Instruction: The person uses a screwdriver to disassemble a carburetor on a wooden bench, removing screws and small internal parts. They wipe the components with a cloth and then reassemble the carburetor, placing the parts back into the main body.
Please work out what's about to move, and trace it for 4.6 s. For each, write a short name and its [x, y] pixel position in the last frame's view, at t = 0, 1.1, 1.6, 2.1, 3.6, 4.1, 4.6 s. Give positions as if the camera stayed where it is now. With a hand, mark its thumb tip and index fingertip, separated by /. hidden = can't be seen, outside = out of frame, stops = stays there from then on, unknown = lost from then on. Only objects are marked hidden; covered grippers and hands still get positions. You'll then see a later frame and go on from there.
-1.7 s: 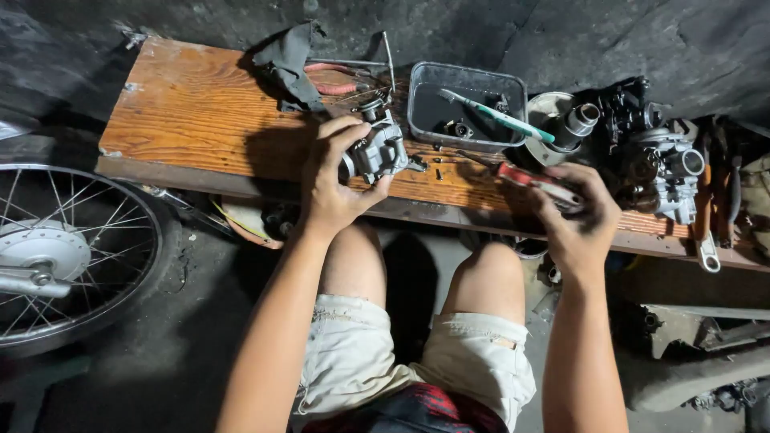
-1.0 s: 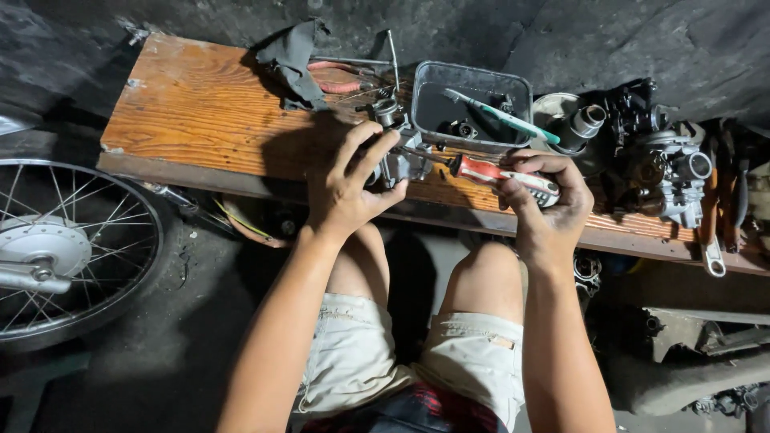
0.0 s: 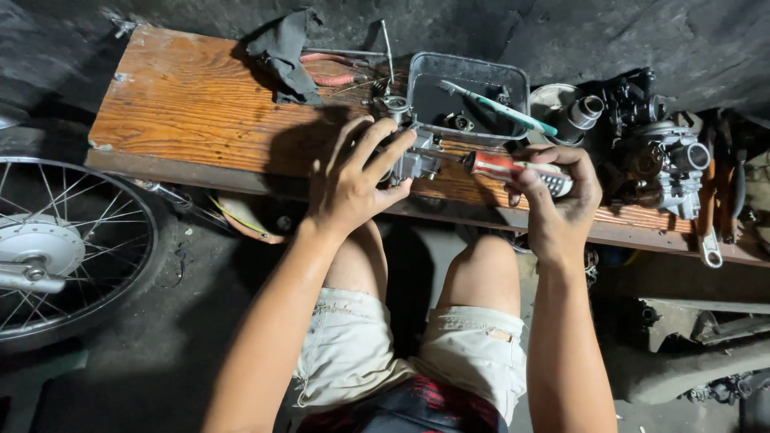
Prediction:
small silver carburetor: [405, 149] [409, 141] [417, 146] [421, 150] stops
screwdriver with stars-and-stripes handle: [503, 168] [505, 152] [511, 158] [505, 169] [515, 169] [512, 172] [508, 169]
left hand: [409, 169]/[418, 134] [409, 167]/[414, 124] [416, 170]/[423, 129] [418, 173]/[427, 130] [423, 175]/[432, 142] stops
right hand: [524, 169]/[539, 159] [584, 154]/[571, 117] [557, 170]/[549, 141] [563, 168]/[533, 172] [546, 181]/[545, 150] [563, 174]/[545, 169] [555, 171]/[533, 170]

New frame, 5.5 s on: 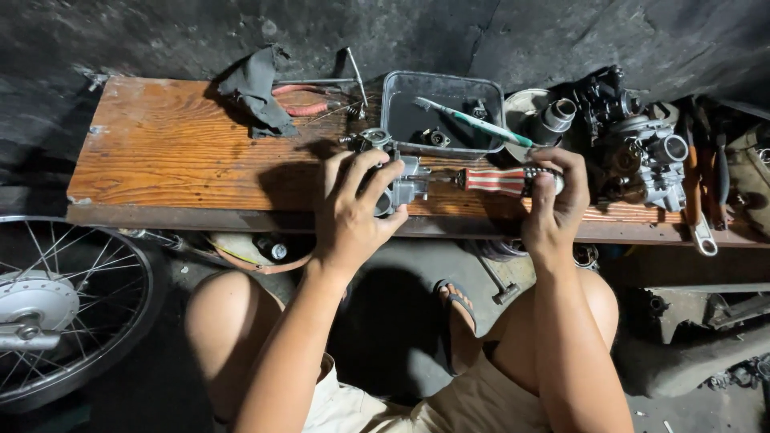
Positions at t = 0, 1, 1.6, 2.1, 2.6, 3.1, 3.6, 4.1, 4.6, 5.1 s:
right hand: [544, 175]/[536, 156] [548, 184]/[523, 172] [552, 177]/[522, 182] [540, 183]/[522, 177] [541, 171]/[540, 154] [536, 181]/[547, 147] [546, 186]/[537, 158] [540, 191]/[533, 169] [541, 177]/[540, 149] [538, 180]/[546, 145]

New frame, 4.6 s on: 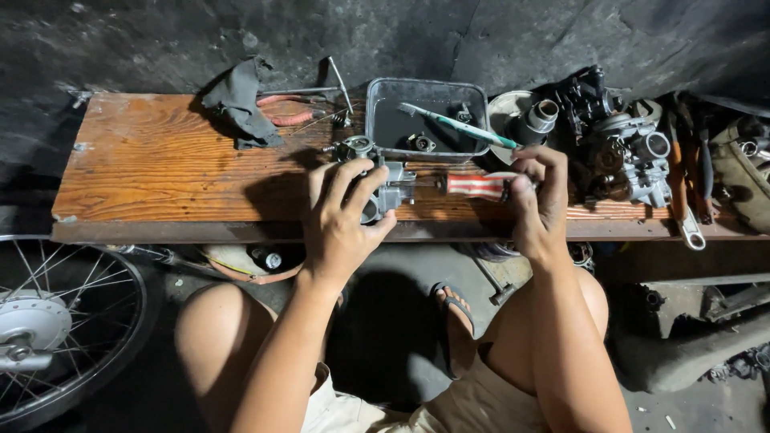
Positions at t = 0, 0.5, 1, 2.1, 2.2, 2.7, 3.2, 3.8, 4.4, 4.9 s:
small silver carburetor: [384, 183] [381, 181] [382, 182] [383, 183] [383, 183] [385, 184] [382, 182] [382, 184] [379, 181] [366, 184]
screwdriver with stars-and-stripes handle: [475, 185] [473, 179] [475, 183] [474, 183] [474, 184] [475, 188] [471, 190] [473, 188] [499, 178] [504, 174]
left hand: [387, 208]/[389, 172] [386, 205]/[386, 168] [386, 207]/[387, 171] [387, 207]/[389, 173] [387, 206]/[389, 173] [387, 208]/[389, 174] [386, 207]/[386, 170] [390, 209]/[387, 171] [393, 204]/[380, 163] [380, 207]/[365, 160]
right hand: [522, 178]/[520, 151] [518, 181]/[525, 146] [510, 200]/[516, 137] [505, 196]/[527, 141] [517, 180]/[526, 143] [521, 179]/[521, 149] [508, 183]/[523, 151] [499, 188]/[512, 158] [539, 173]/[546, 160] [548, 165]/[557, 150]

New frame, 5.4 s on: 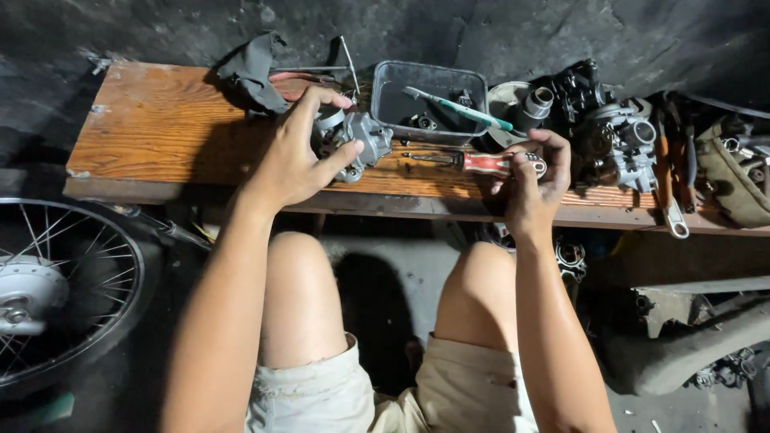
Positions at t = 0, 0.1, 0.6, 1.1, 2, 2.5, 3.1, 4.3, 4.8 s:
small silver carburetor: [353, 141] [352, 142] [342, 120] [349, 136] [354, 143] stops
screwdriver with stars-and-stripes handle: [487, 162] [485, 164] [477, 166] [474, 166] [468, 170] [452, 162] stops
left hand: [359, 147]/[345, 107] [360, 142]/[346, 108] [345, 109]/[334, 87] [357, 123]/[347, 104] [367, 129]/[360, 110] [370, 160]/[355, 116] [366, 169]/[357, 97] [371, 166]/[361, 102] [372, 167]/[363, 104]
right hand: [524, 151]/[538, 133] [522, 152]/[535, 134] [512, 158]/[525, 135] [509, 159]/[524, 135] [500, 158]/[513, 138] [485, 154]/[482, 145] [485, 165]/[483, 153] [465, 165]/[480, 148] [468, 159]/[475, 151]

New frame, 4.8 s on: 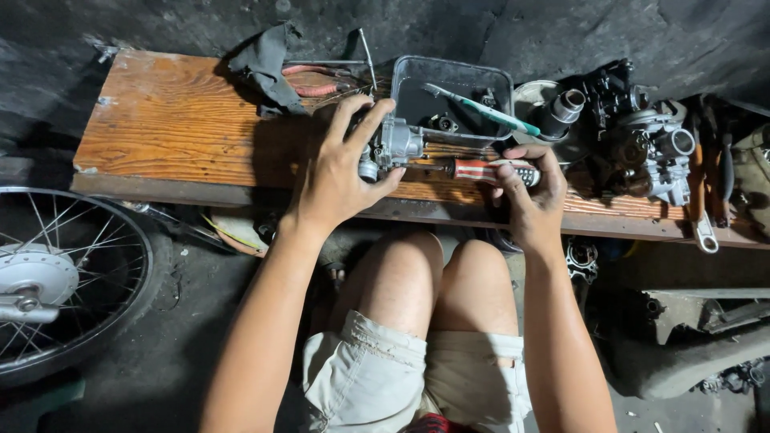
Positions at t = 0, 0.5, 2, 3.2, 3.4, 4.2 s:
right hand: [502, 165]/[509, 156] [490, 185]/[510, 167] [493, 193]/[515, 183] stops

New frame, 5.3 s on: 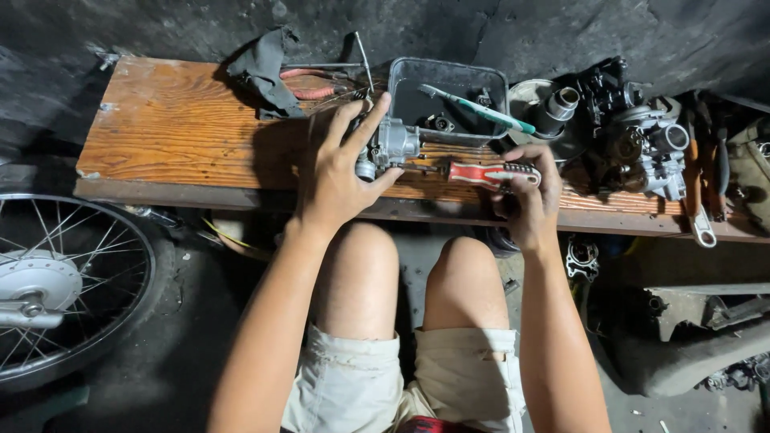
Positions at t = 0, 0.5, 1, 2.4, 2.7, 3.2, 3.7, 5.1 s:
left hand: [398, 171]/[390, 102] [404, 171]/[401, 115] [402, 168]/[400, 114] [404, 168]/[397, 111] [405, 167]/[399, 113] [402, 167]/[400, 114] [401, 166]/[397, 111] [412, 162]/[396, 107]
right hand: [520, 171]/[512, 156] [527, 175]/[522, 145] [531, 165]/[509, 144] [523, 178]/[522, 128] [528, 169]/[536, 125] [525, 174]/[526, 120] [528, 176]/[511, 137] [535, 168]/[505, 141]

